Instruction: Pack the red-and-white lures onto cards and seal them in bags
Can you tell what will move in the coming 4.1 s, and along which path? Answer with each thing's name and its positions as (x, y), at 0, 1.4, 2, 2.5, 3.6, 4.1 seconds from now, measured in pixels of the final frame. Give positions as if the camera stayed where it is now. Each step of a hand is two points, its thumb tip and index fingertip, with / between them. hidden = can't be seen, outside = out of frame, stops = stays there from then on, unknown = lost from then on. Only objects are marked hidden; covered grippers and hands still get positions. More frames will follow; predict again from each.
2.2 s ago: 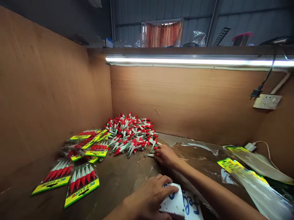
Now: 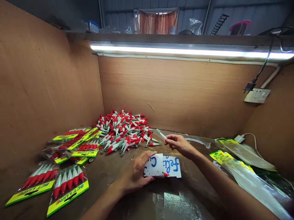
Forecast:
white card sleeve with blue lettering: (162, 166) (165, 180) (166, 175) (166, 173) (167, 177) (166, 180)
red-and-white lure: (162, 175) (165, 190) (168, 185) (168, 183) (170, 187) (170, 190)
red-and-white lure: (163, 136) (165, 184) (168, 180) (168, 177) (170, 181) (170, 184)
red-and-white lure: (154, 144) (158, 145) (186, 155) (180, 164) (170, 171) (170, 178)
left hand: (151, 177)/(158, 154) (151, 193)/(160, 161) (153, 187)/(160, 159) (155, 185)/(160, 158) (155, 189)/(162, 160) (156, 193)/(163, 162)
right hand: (166, 141)/(164, 141) (160, 145)/(158, 141) (191, 154)/(190, 149) (186, 162)/(182, 160) (175, 173)/(176, 173) (175, 179)/(173, 180)

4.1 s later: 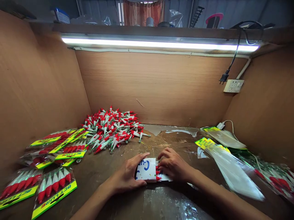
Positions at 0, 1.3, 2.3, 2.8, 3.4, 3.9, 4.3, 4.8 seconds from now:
white card sleeve with blue lettering: (153, 170) (153, 173) (152, 174) (152, 166) (155, 167) (158, 171) (157, 174) (157, 174)
red-and-white lure: (155, 178) (154, 180) (154, 183) (153, 174) (157, 175) (160, 180) (160, 181) (161, 183)
red-and-white lure: (155, 173) (154, 175) (154, 177) (152, 169) (156, 170) (160, 175) (160, 177) (160, 178)
red-and-white lure: (155, 168) (154, 170) (154, 172) (153, 165) (156, 166) (159, 170) (159, 172) (160, 174)
red-and-white lure: hidden (161, 144) (154, 166) (153, 161) (156, 161) (159, 165) (159, 169) (160, 169)
red-and-white lure: hidden hidden (142, 135) (146, 126) (163, 153) (160, 161) (160, 165) (160, 165)
left hand: (143, 183)/(149, 155) (142, 187)/(148, 156) (142, 189)/(149, 157) (142, 177)/(149, 153) (145, 179)/(151, 153) (148, 185)/(154, 160) (149, 187)/(156, 164) (149, 186)/(156, 166)
right hand: (161, 168)/(159, 169) (165, 150)/(164, 153) (150, 136)/(148, 136) (150, 129)/(145, 122) (168, 151)/(165, 149) (165, 160)/(163, 161) (165, 164)/(166, 166) (165, 165)/(165, 165)

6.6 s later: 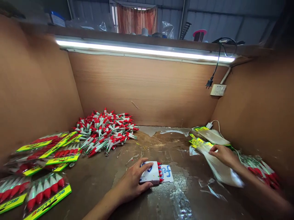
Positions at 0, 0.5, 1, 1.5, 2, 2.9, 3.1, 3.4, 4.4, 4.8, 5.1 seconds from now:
white card sleeve with blue lettering: (155, 174) (155, 174) (155, 174) (155, 174) (148, 174) (169, 165) (168, 166) (168, 169) (169, 171) (169, 174) (166, 180)
clear bag with yellow header: (212, 156) (148, 166) (131, 164) (133, 162) (131, 160) (134, 182) (133, 183) (132, 185) (134, 191) (134, 191) (133, 195)
red-and-white lure: (159, 181) (158, 182) (158, 182) (158, 182) hidden hidden (166, 158) (165, 161) (166, 163) (165, 166) (163, 172)
red-and-white lure: (158, 176) (158, 177) (158, 177) (158, 177) hidden hidden (167, 162) (166, 165) (168, 167) (167, 170) (165, 176)
red-and-white lure: (158, 172) (157, 173) (157, 173) (157, 173) hidden hidden (167, 166) (167, 169) (169, 171) (169, 174) (167, 181)
red-and-white lure: (157, 167) (157, 169) (157, 169) (157, 169) hidden hidden (167, 170) (168, 173) (170, 175) (171, 179) (169, 185)
red-and-white lure: (157, 164) (156, 165) (156, 165) (156, 165) hidden hidden (168, 173) (168, 177) (171, 180) (172, 183) (170, 189)
left hand: (150, 186)/(153, 164) (126, 148)/(140, 147) (132, 151)/(132, 156) (137, 154)/(135, 160) (131, 150)/(133, 156) (138, 164)/(135, 167) (139, 165)/(133, 173) (139, 169)/(132, 177) (141, 174)/(133, 183) (141, 175)/(134, 185) (146, 182)/(147, 171)
right hand: (211, 151)/(213, 152) (162, 156)/(162, 160) (177, 142)/(177, 145) (157, 143)/(157, 145) (148, 192)/(145, 159) (176, 176)/(172, 160) (180, 175)/(171, 157) (185, 177)/(170, 160) (186, 178)/(170, 162) (188, 182)/(171, 165) (186, 187)/(167, 171)

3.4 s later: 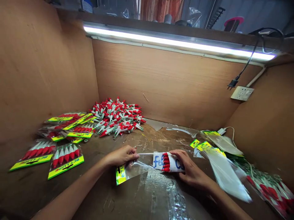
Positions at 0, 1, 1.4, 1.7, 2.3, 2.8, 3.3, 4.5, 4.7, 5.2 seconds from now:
white card sleeve with blue lettering: (169, 163) (169, 165) (169, 167) (166, 172) (167, 173) (167, 169) (162, 172) (157, 175) (156, 175) (155, 176)
clear bag with yellow header: (134, 167) (134, 173) (135, 173) (133, 176) (132, 176) (131, 178) (131, 179) (134, 176) stops
red-and-white lure: (167, 155) (168, 156) (167, 159) (163, 164) (165, 165) (165, 161) (159, 164) hidden hidden hidden
red-and-white lure: (168, 158) (169, 160) (168, 163) (164, 168) (166, 168) (165, 165) (160, 168) hidden hidden hidden
red-and-white lure: (168, 162) (169, 165) (169, 167) (166, 172) (167, 172) (166, 169) (160, 173) hidden hidden hidden
red-and-white lure: (168, 166) (170, 168) (170, 172) (167, 176) (167, 176) (167, 173) (161, 177) hidden hidden hidden
red-and-white lure: (168, 169) (170, 172) (170, 176) (167, 181) (167, 180) (167, 177) (161, 182) hidden hidden hidden
left hand: (142, 156)/(134, 162) (143, 161)/(134, 167) (143, 161)/(135, 168) (146, 168)/(148, 159) (150, 162)/(148, 158) (136, 178)/(136, 165) (144, 176)/(148, 162) (151, 171)/(157, 155) (152, 166)/(157, 155) (152, 163)/(154, 163)
right hand: (185, 174)/(172, 155) (185, 175)/(172, 156) (187, 178)/(172, 159) (184, 182)/(168, 164) (184, 183)/(168, 162) (182, 179)/(169, 156) (178, 184)/(164, 159) (173, 188)/(157, 167) (172, 188)/(155, 170) (171, 188)/(156, 164)

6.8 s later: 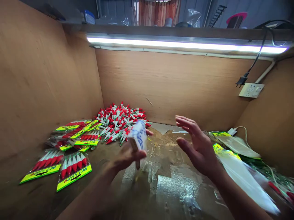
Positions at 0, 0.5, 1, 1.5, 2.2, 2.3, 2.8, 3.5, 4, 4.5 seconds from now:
white card sleeve with blue lettering: hidden (156, 164) (184, 138) (187, 142) stops
clear bag with yellow header: hidden (153, 185) (149, 183) (148, 174) (155, 157) (155, 158) (155, 159) (159, 161) stops
red-and-white lure: hidden hidden (158, 183) (153, 166) (161, 155) (161, 155) (162, 158) hidden hidden hidden
red-and-white lure: hidden hidden (154, 182) (150, 167) (158, 156) (158, 156) (158, 158) hidden hidden hidden
red-and-white lure: hidden hidden (150, 182) (147, 168) (154, 156) (154, 156) (155, 158) hidden hidden hidden
red-and-white lure: hidden hidden (146, 181) (144, 168) (151, 155) (151, 155) (152, 156) hidden hidden hidden
red-and-white lure: hidden hidden (143, 176) (140, 165) (148, 151) (148, 152) (149, 152) hidden hidden hidden
right hand: (175, 141)/(175, 120) (160, 154)/(156, 140) (183, 128)/(186, 122) (152, 165)/(155, 171) (159, 153)/(161, 155) (159, 153)/(161, 154) (164, 145)/(165, 138) (164, 150)/(163, 152) (165, 153)/(165, 154) (165, 150)/(167, 152)

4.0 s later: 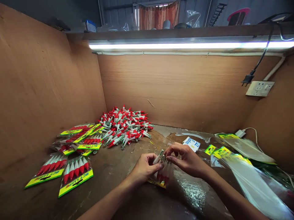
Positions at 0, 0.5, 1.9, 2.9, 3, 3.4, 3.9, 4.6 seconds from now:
clear bag with yellow header: (161, 169) (161, 169) (163, 173) (159, 169) (160, 169) (160, 173) (161, 175) (161, 177)
right hand: (168, 158)/(168, 159) (168, 155)/(169, 157) (168, 147)/(168, 151) (169, 152)/(167, 150) (171, 154)/(168, 149) (168, 151)/(165, 146) (165, 152)/(166, 153) (165, 153)/(164, 153)

